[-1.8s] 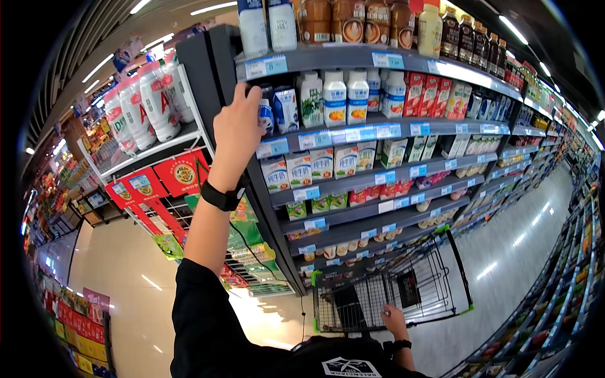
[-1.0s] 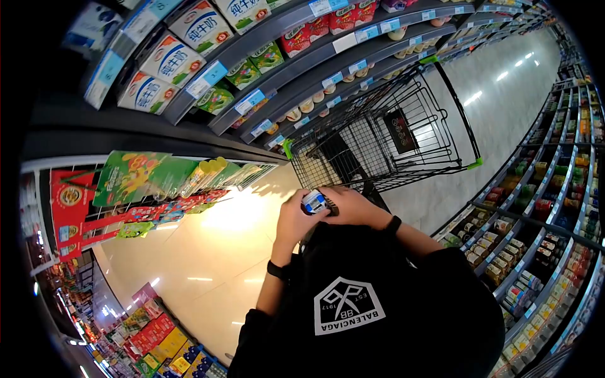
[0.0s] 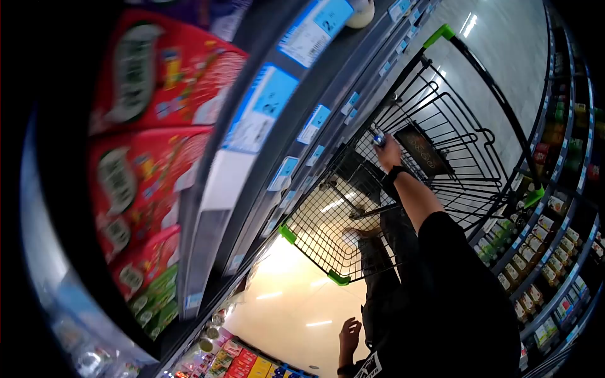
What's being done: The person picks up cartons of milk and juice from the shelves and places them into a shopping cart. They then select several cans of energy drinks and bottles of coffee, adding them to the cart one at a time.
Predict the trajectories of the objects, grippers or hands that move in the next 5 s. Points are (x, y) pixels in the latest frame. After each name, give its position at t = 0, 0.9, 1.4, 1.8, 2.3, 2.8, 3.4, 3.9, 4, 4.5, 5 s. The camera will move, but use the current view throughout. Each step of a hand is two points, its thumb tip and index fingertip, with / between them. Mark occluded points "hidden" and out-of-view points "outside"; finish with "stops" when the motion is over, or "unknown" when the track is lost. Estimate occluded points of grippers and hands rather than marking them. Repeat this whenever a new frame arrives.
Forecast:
black wire shopping cart: (402, 170) (403, 188) (408, 201) (421, 205) (445, 222) (460, 263) (466, 257) (487, 245) (490, 248) (506, 246) (502, 244)
small blue and white yogurt carton: (379, 139) (378, 125) stops
left hand: (360, 321)/(354, 315) (335, 315)/(327, 306) (336, 331)/(328, 322) (358, 342)/(350, 336) (400, 343)/(392, 337) (399, 341)/(392, 335) (393, 340)/(385, 334) (388, 344)/(382, 337) (386, 345)/(380, 338) (376, 342)/(370, 336) (381, 344)/(375, 337)
right hand: (376, 143)/(384, 129) (398, 268)/(397, 248) (467, 241)/(477, 227) (523, 203)/(531, 184) (526, 225)/(536, 214) (525, 270)/(539, 258) (524, 273)/(528, 265) (524, 274)/(527, 268) (525, 277)/(527, 271) (497, 288)/(492, 286) (516, 285)/(525, 275)

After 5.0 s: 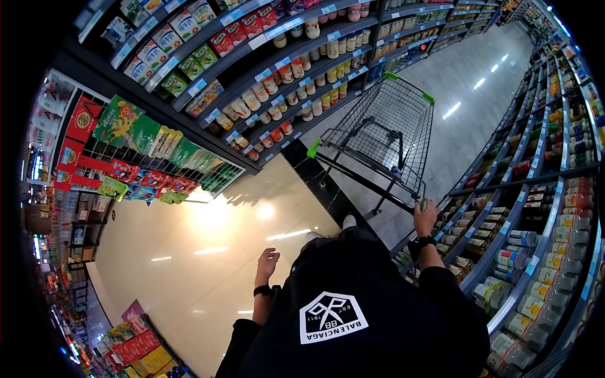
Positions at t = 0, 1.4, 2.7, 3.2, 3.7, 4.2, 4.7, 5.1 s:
black wire shopping cart: (380, 140) (350, 171) (310, 192) (288, 190) (283, 179) (270, 173) (258, 158) (251, 160)
left hand: (278, 251)/(274, 246) (266, 258)/(261, 253) (259, 243)/(253, 241) (250, 254)/(238, 246) (248, 249)/(238, 244) (239, 238)/(220, 237) (237, 230)/(221, 231) (239, 238)/(228, 239)
right hand: (416, 202)/(426, 196) (285, 217)/(286, 213) (370, 230)/(371, 223) (355, 220)/(356, 216) (350, 214)/(351, 209) (309, 157)/(310, 150) (119, 36)/(115, 23) (106, 37)/(104, 22)

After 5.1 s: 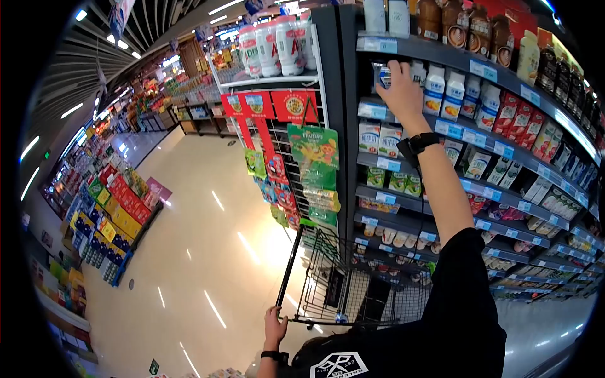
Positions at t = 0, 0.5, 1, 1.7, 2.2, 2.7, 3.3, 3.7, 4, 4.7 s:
black wire shopping cart: (354, 283) (353, 292) (351, 297) (360, 288) (360, 288) (367, 285) (359, 295) (355, 292) (350, 295) (363, 294)
small blue and white yogurt carton: (386, 76) (362, 259) (346, 312) (352, 315) (357, 316) stops
white and green milk bottle: (417, 76) (417, 76) (417, 76) (417, 76) (417, 76) (413, 79) (381, 202) (356, 297) (348, 304) (356, 307)
left hand: (286, 315)/(280, 306) (290, 291)/(284, 290) (289, 287)/(281, 293) (288, 282)/(280, 282) (291, 298)/(282, 279) (298, 302)/(287, 283) (296, 294)/(289, 294) (295, 290)/(288, 292) stops
right hand: (380, 81)/(391, 63) (353, 259)/(360, 246) (340, 309)/(340, 300) (388, 324)/(392, 319) (416, 164)/(421, 151) (400, 79)/(413, 60) (365, 207)/(375, 180) (350, 294)/(348, 284) (347, 299)/(342, 293) (398, 364)/(401, 365)

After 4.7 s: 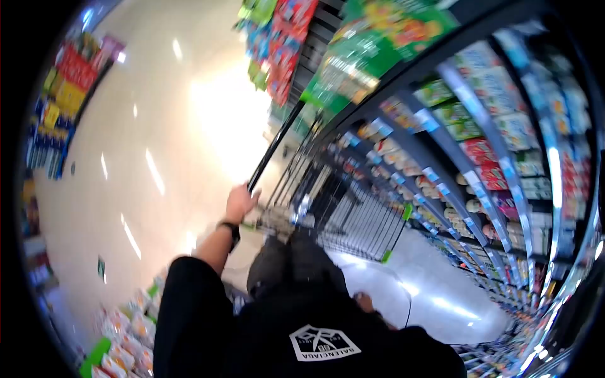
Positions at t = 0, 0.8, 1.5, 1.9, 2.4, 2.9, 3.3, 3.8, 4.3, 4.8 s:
black wire shopping cart: (331, 198) (350, 208) (350, 208) (350, 208) (350, 208) (350, 208) (350, 208) (350, 208) (347, 203) (358, 209)
white peach yogurt bottle: (573, 121) (573, 121) (573, 144) (423, 229) (387, 234) (335, 203) stops
white peach yogurt bottle: (572, 102) (572, 102) (571, 103) (578, 113) (368, 254) (348, 276) (348, 264) (358, 220) (339, 194) (339, 193)
left hand: (261, 190)/(248, 185) (364, 209)/(355, 180) (562, 115)/(571, 84) (576, 125)/(579, 105) (370, 264)/(364, 246) (350, 282)/(342, 268) (357, 267)/(344, 257) (355, 226)/(350, 215) (310, 203)/(293, 202) (308, 204)/(288, 205)
right hand: (353, 292)/(354, 293) (499, 218)/(506, 210) (574, 148)/(585, 148) (425, 233)/(433, 222) (386, 236)/(391, 226) (341, 200)/(334, 196) (340, 205)/(341, 197) (361, 213)/(362, 210) (343, 195)/(340, 185) (368, 234)/(367, 231)

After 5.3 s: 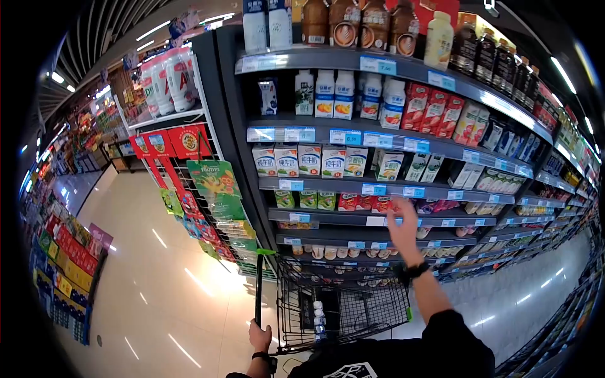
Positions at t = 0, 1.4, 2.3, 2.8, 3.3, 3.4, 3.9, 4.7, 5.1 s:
black wire shopping cart: (336, 307) (334, 309) (334, 311) (340, 305) (337, 307) (335, 307) (346, 305) (348, 310) (348, 310)
white strawberry yogurt bottle: (393, 104) (327, 272) (328, 289) (329, 295) stops
red strawberry drink carton: (433, 112) (433, 112) (433, 112) (433, 112) (433, 112) (433, 112) (433, 112) (438, 107) (448, 135)
red strawberry drink carton: (414, 108) (414, 108) (414, 108) (414, 108) (414, 108) (414, 108) (414, 108) (412, 101) (406, 97)
left hand: (267, 324)/(254, 316) (265, 308)/(260, 314) (262, 308)/(257, 314) (263, 307)/(255, 304) (273, 320)/(256, 303) (275, 320)/(256, 304) (310, 301)/(300, 285) (419, 111)/(421, 87) (423, 109)/(409, 79)
right hand: (390, 209)/(394, 197) (317, 275)/(319, 262) (364, 334)/(366, 325) (404, 377)/(416, 375) outside (390, 373)/(393, 370) (435, 234)/(438, 224) (439, 117)/(449, 97) (452, 139)/(462, 128)

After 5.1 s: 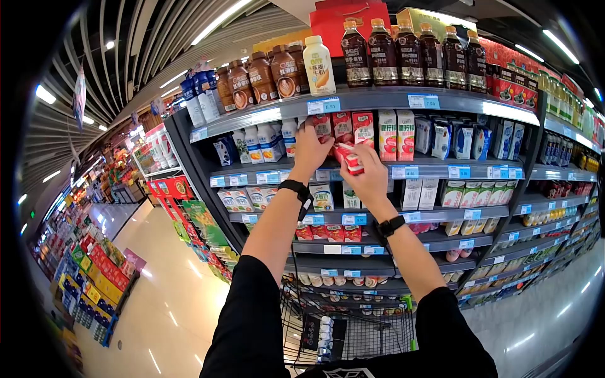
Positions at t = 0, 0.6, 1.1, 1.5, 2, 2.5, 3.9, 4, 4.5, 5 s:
red strawberry drink carton: (348, 158) (373, 277) (373, 311) (335, 303) (315, 305) (317, 307) (330, 313) (328, 311) (315, 309) (315, 309)
red strawberry drink carton: (320, 129) (320, 138) (308, 316) outside outside (333, 372) (303, 350) (303, 350) (305, 349) (319, 345)
left hand: (333, 136)/(311, 113) (333, 144)/(314, 134) (312, 320)/(301, 304) outside/(320, 373) outside (338, 372)/(325, 366) (304, 349)/(297, 344) (303, 350)/(298, 343) (306, 350)/(298, 343) (310, 346)/(302, 340)
right hand: (344, 161)/(354, 146) (377, 278)/(390, 266) (374, 313)/(387, 306) (337, 309)/(342, 301) (320, 311)/(323, 302) (327, 363)/(328, 360) (334, 317)/(336, 311) (328, 315)/(328, 306) (317, 326)/(315, 324) (320, 345)/(316, 339)

